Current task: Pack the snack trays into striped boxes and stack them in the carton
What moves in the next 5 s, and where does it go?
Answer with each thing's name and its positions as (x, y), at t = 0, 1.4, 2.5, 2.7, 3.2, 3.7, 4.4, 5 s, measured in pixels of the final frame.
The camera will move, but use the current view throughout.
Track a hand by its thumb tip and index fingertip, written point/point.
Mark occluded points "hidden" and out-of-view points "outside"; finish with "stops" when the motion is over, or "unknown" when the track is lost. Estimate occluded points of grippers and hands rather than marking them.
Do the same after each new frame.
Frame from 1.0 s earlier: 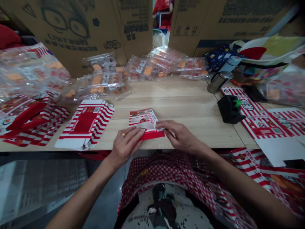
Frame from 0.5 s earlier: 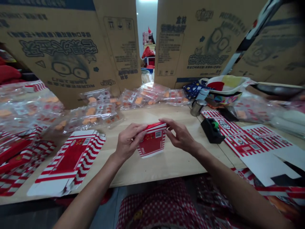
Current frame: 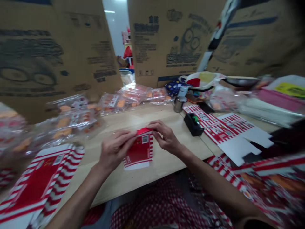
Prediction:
red and white striped box: (139, 149) (152, 144) (141, 146) (142, 146) (140, 145) (137, 147) (130, 142) (132, 155)
left hand: (134, 138)/(138, 133) (155, 135)/(153, 135) (135, 143)/(136, 143) (134, 145)/(133, 145) (131, 149)/(135, 143) (132, 135)/(131, 132) (110, 159)/(115, 154) (71, 118)/(62, 118)
right hand: (157, 131)/(150, 127) (197, 141)/(200, 143) (149, 124)/(149, 114) (145, 143)/(145, 127) (136, 142)/(140, 128) (136, 143)/(144, 124) (159, 141)/(159, 133) (154, 131)/(154, 126)

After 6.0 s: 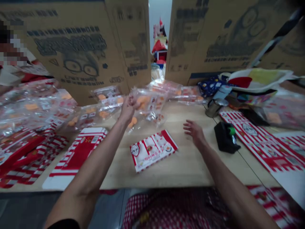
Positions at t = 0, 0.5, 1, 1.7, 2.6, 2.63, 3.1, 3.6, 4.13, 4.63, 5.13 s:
red and white striped box: (153, 150) (153, 150) (151, 138) (161, 204) (163, 210) (163, 210) (158, 207) (160, 210) (155, 208) (156, 215) (152, 147)
clear wrapped snack tray: (150, 102) (194, 136) (234, 124) (190, 160) (170, 193) (168, 195) (150, 181) (148, 182) (151, 181) (149, 178) (146, 172)
left hand: (141, 103)/(138, 99) (174, 153)/(169, 128) (161, 145)/(164, 132) (153, 167)/(156, 170) (143, 170)/(152, 160) (141, 169)/(151, 160) (134, 167)/(146, 157) (142, 168)/(147, 161) (141, 176)/(143, 173) (146, 204)/(142, 200) (140, 162)/(126, 144)
right hand: (187, 124)/(182, 121) (211, 139)/(208, 132) (256, 134)/(260, 122) (214, 143)/(198, 123) (178, 165)/(164, 171) (178, 166)/(164, 174) (156, 173)/(146, 160) (154, 175)/(157, 181) (169, 181)/(162, 172) (170, 195)/(172, 197) (176, 164)/(182, 148)

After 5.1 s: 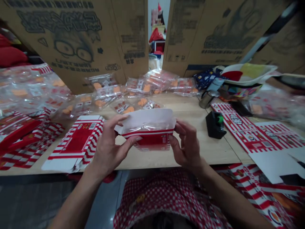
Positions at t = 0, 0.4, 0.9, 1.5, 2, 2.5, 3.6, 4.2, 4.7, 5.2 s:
red and white striped box: (149, 132) (152, 133) (152, 133) (154, 133) (161, 142) (163, 148) (153, 126) (152, 125) (151, 126) (151, 129)
clear wrapped snack tray: (148, 128) (152, 125) hidden hidden hidden hidden (154, 121) (153, 115) (151, 118) hidden
left hand: (139, 138)/(126, 119) (141, 132)/(135, 125) unknown
right hand: (171, 139)/(177, 122) (170, 133)/(165, 126) (169, 124)/(162, 118) (168, 123)/(157, 123) (166, 138)/(167, 139) (161, 138)/(164, 144) (164, 124)/(154, 108) (166, 114)/(165, 111) (164, 113)/(157, 110) (166, 119)/(157, 118)

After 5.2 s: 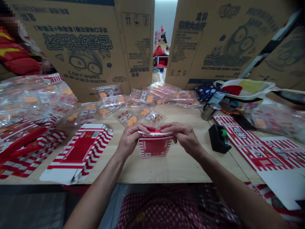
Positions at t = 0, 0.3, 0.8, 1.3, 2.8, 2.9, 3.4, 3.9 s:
red and white striped box: (155, 143) (155, 142) (154, 144) (153, 143) (154, 146) (154, 146) (153, 149) (153, 152)
left hand: (145, 134)/(148, 134) (146, 135)/(150, 133) (155, 130)/(157, 132) (144, 123)/(149, 121) (151, 152)/(154, 142) (151, 149)/(153, 139) (146, 143)/(148, 136) (143, 145)/(147, 140)
right hand: (171, 133)/(162, 132) (171, 138)/(161, 126) (168, 137)/(162, 137) (170, 134)/(158, 130) (163, 147)/(161, 146) (163, 143)/(160, 143) (162, 141)/(157, 140) (166, 143)/(161, 144)

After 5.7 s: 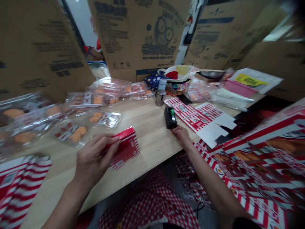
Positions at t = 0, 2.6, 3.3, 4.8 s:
red and white striped box: (124, 148) outside stops
red and white striped box: (10, 191) hidden (90, 176) (113, 174)
right hand: (172, 126)/(174, 130) (138, 157)/(138, 151) (86, 171)/(92, 181) (123, 139)/(124, 129)

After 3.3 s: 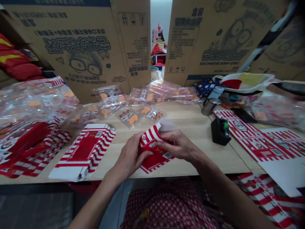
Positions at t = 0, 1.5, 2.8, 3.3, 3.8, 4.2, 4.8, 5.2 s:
red and white striped box: (156, 148) (165, 156) (166, 188) (168, 190) (170, 187) (166, 190) (183, 136) (189, 141)
left hand: (149, 150)/(146, 135) (152, 150)/(152, 145) (156, 155)/(160, 152) (163, 162)/(161, 151) (162, 158)/(164, 154) (157, 173)/(159, 163) (169, 131)/(174, 124) (182, 140)/(190, 135)
right hand: (158, 143)/(158, 152) (177, 131)/(178, 123) (176, 158)/(166, 151) (181, 164)/(169, 158) (179, 161)/(174, 168) (180, 172)/(167, 161) (225, 130)/(224, 125) (226, 130)/(226, 131)

